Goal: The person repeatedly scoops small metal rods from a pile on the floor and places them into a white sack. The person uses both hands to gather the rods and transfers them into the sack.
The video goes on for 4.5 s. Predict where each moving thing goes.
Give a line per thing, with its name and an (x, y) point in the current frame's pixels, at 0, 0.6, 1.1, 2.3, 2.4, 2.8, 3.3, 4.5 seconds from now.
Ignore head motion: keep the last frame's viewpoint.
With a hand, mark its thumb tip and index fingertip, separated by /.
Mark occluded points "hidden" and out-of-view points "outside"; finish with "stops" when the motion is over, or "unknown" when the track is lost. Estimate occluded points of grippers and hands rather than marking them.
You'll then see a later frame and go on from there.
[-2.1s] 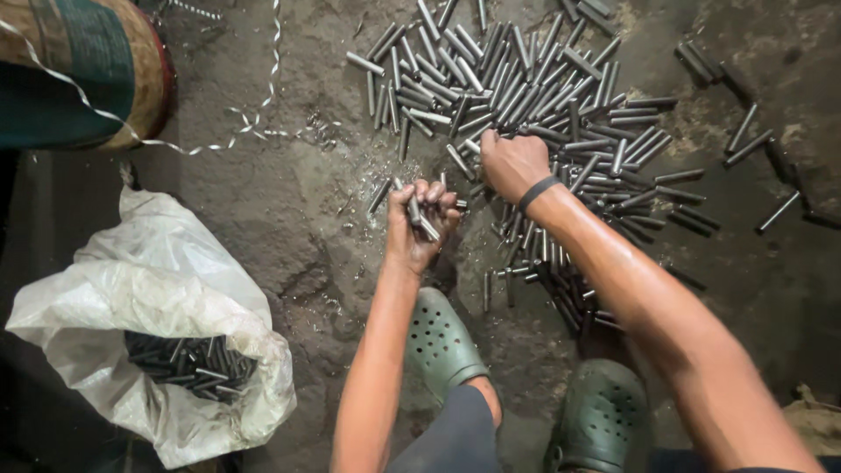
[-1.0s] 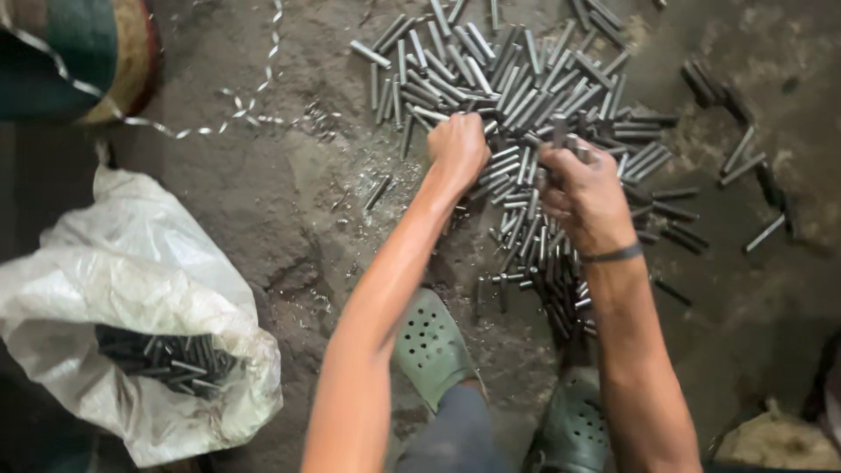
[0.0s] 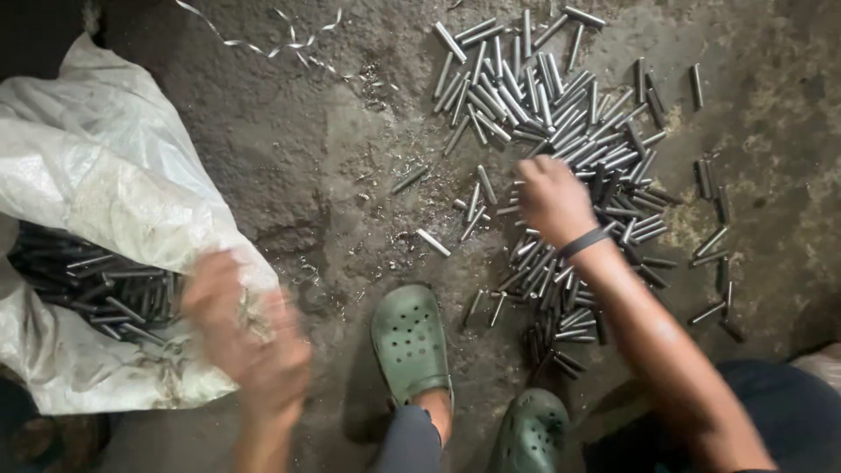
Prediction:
bunch of metal rods: hidden hidden hidden (433, 220) (432, 221) (468, 230) (367, 288) hidden
bunch of metal rods: hidden (531, 191) (510, 214) (486, 185) (478, 186) (544, 223) (446, 237) hidden
left hand: (282, 297)/(242, 270) (484, 241)/(487, 230) (434, 204)/(425, 176) (460, 196)/(445, 197) (455, 212)/(440, 204) (471, 233)/(470, 213) (359, 258)/(366, 245) (438, 122)/(442, 105)
right hand: (522, 191)/(520, 178) (518, 212)/(517, 178) (508, 226)/(513, 208) (472, 180)/(493, 170) (471, 185)/(487, 173) (530, 225)/(522, 215) (432, 248)/(440, 238) (476, 99)/(484, 98)

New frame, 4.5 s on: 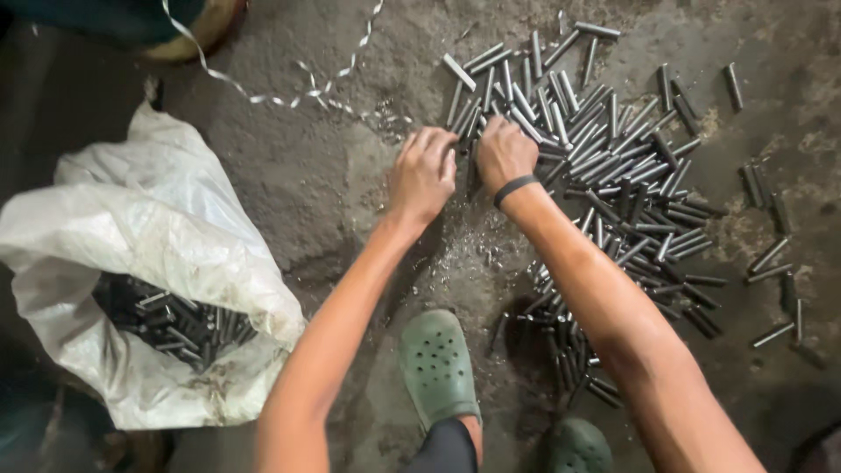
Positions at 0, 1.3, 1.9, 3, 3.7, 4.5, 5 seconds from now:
bunch of metal rods: hidden (452, 143) (461, 175) (363, 333) hidden hidden hidden
bunch of metal rods: (491, 135) (542, 278) (541, 284) (465, 248) hidden hidden hidden
bunch of metal rods: hidden hidden hidden hidden hidden (577, 248) (590, 280)
left hand: (452, 149)/(455, 132) (479, 130)/(462, 137) (457, 168)/(481, 160) (360, 325)/(374, 316) (427, 314)/(425, 289) (510, 290)/(511, 277) (557, 237)/(568, 217)
right hand: (492, 122)/(501, 120) (537, 273)/(534, 270) (535, 277)/(533, 278) (445, 259)/(443, 262) (546, 257)/(529, 236) (576, 265)/(575, 254) (594, 296)/(589, 286)

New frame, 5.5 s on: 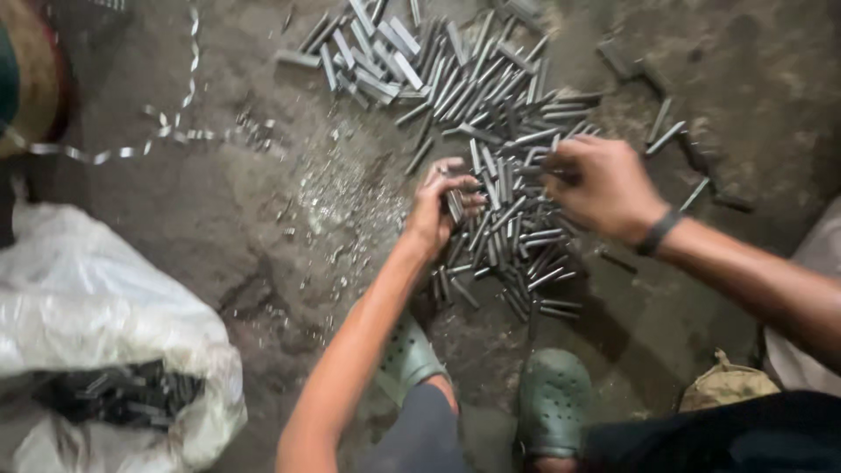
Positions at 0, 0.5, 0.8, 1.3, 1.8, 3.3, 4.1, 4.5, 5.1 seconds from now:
bunch of metal rods: (456, 198) (426, 212) (441, 177) (461, 148) (455, 149) (467, 161) (458, 101) (462, 104) (448, 121)
bunch of metal rods: (562, 168) (512, 158) (505, 169) (556, 139) (545, 143) (536, 128) stops
left hand: (452, 172)/(459, 161) (427, 194)/(425, 187) (461, 170)/(439, 167) (481, 154)/(465, 130) (464, 152)/(456, 135) (477, 165)/(479, 141) (469, 106)/(460, 75) (460, 100)/(463, 80) (448, 119)/(455, 102)
right hand: (545, 182)/(546, 169) (485, 172)/(512, 160) (482, 190)/(508, 177) (528, 128)/(533, 144) (528, 156)/(531, 139) (510, 141)/(536, 132) (505, 144)/(531, 131) stops

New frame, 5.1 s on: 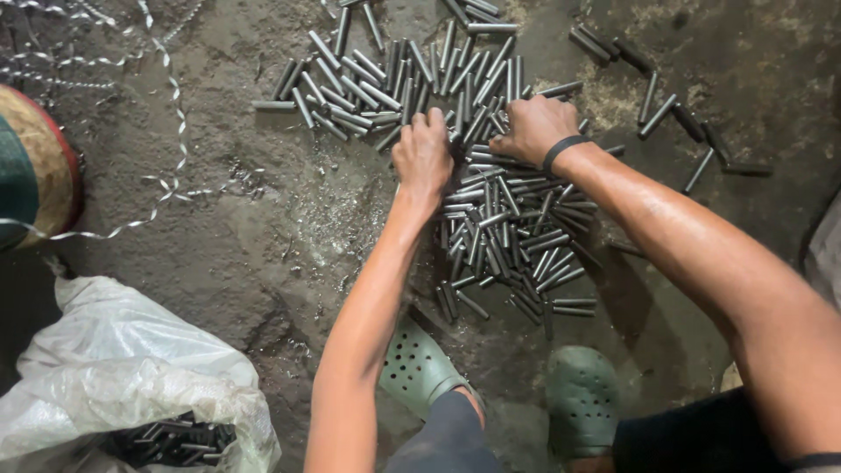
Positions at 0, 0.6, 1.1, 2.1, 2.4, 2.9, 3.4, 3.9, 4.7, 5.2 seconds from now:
bunch of metal rods: (431, 134) (392, 237) outside hidden hidden hidden hidden hidden hidden hidden
bunch of metal rods: (518, 124) (533, 119) (223, 425) hidden hidden hidden hidden hidden hidden hidden
bunch of metal rods: hidden hidden hidden hidden (402, 150) (394, 176) (406, 207) (442, 217) (399, 254) (447, 246)
bunch of metal rods: hidden hidden hidden hidden (446, 202) (466, 194) (460, 180) (531, 193) (495, 228) (509, 242)
left hand: (431, 131)/(434, 115) (408, 233)/(395, 207) outside (400, 208)/(385, 175) (415, 159)/(412, 116) (416, 146)/(411, 149) (417, 198)/(411, 175) (462, 209)/(437, 199) (412, 240)/(412, 240) (463, 245)/(449, 240)
right hand: (488, 147)/(516, 127) (502, 134)/(528, 91) (221, 455)/(219, 432) (447, 217)/(445, 192) (440, 209)/(445, 194) (457, 201)/(458, 174) (458, 183)/(461, 173) (510, 180)/(521, 182) (494, 241)/(494, 237) (509, 263)/(507, 242)

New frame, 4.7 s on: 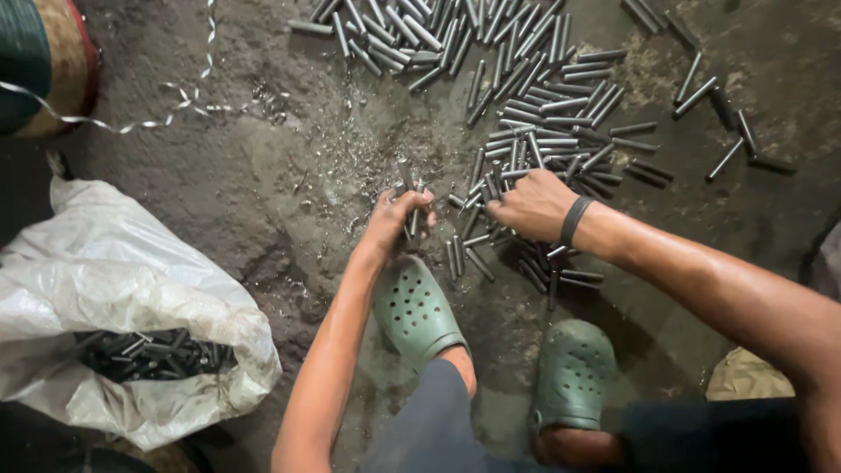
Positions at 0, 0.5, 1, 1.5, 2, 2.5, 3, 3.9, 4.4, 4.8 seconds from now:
bunch of metal rods: (411, 206) (461, 207) (474, 194) (403, 227) (402, 294) (400, 313) (400, 309) hidden hidden hidden
bunch of metal rods: (510, 197) (522, 212) (543, 198) (502, 195) (518, 173) (535, 130) (521, 130) hidden hidden hidden
bunch of metal rods: hidden hidden hidden hidden hidden hidden hidden hidden (492, 170) (509, 132)
left hand: (428, 194)/(426, 196) (477, 209)/(463, 202) (474, 194)/(475, 184) (415, 234)/(407, 236) (418, 293)/(411, 296) (411, 312)/(407, 315) (415, 308)/(415, 315) (135, 341)/(125, 326) (482, 242)/(485, 218) (487, 215)/(483, 206)
right hand: (507, 210)/(508, 206) (519, 233)/(520, 213) (537, 214)/(535, 208) (491, 202)/(494, 193) (510, 186)/(522, 180) (513, 153)/(544, 135) (509, 149)/(543, 124) (305, 354)/(285, 295) (466, 171)/(484, 161) (477, 145)/(487, 134)

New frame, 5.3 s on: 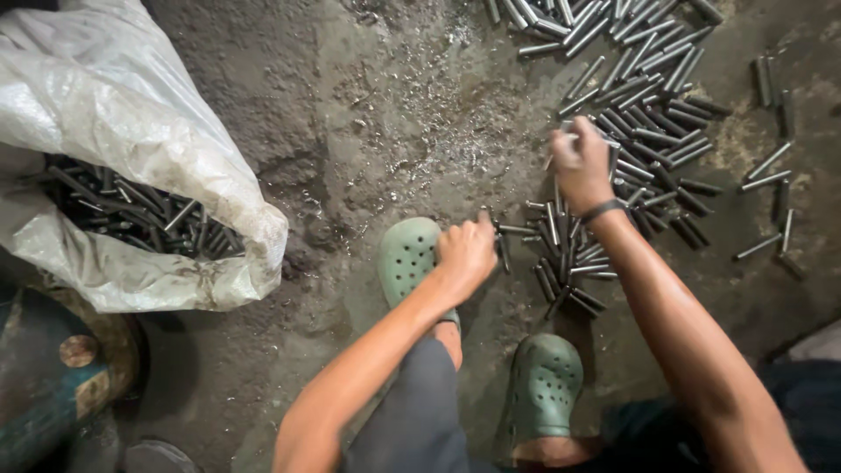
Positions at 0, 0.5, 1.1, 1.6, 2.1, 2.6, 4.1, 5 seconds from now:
bunch of metal rods: (484, 239) (466, 219) (477, 191) (473, 221) (477, 189) (529, 200) (416, 252) (187, 270)
bunch of metal rods: (568, 142) (533, 225) (483, 265) (571, 223) (536, 234) (617, 225) (582, 176) (316, 238)
left hand: (486, 245)/(479, 211) (480, 231)/(469, 207) (497, 189)/(495, 183) (475, 222)/(474, 211) (495, 194)/(488, 195) (526, 205)/(554, 196) (419, 261)/(427, 256) (167, 276)/(184, 277)
right hand: (548, 123)/(550, 131) (511, 233)/(526, 231) (469, 271)/(478, 263) (551, 224)/(569, 227) (520, 235)/(536, 228) (601, 227)/(595, 235) (574, 179)/(573, 169) (313, 273)/(297, 248)

